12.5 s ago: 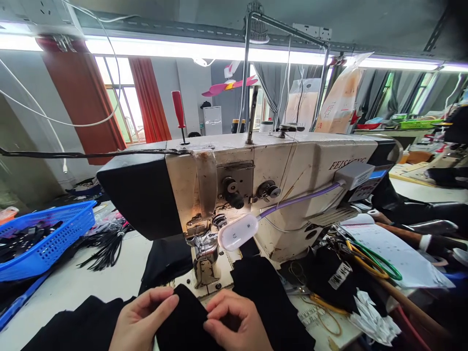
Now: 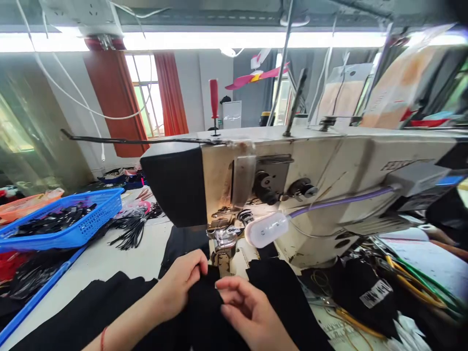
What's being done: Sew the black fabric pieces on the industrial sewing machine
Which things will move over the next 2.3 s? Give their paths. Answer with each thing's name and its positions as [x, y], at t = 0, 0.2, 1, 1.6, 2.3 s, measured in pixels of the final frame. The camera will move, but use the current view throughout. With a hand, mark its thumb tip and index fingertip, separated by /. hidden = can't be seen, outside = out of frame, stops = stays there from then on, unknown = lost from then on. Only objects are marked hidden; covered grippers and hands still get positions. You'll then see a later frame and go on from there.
black fabric piece: [203, 314] [226, 304] [243, 293] [239, 291] [235, 260]
left hand: [199, 266]/[200, 276] [215, 268]/[214, 279] [213, 267]/[209, 269] [212, 266]/[206, 270] [221, 247]/[212, 249]
right hand: [222, 308]/[217, 288] [223, 292]/[221, 285] [237, 298]/[235, 303] [237, 299]/[239, 306] [232, 276]/[234, 269]

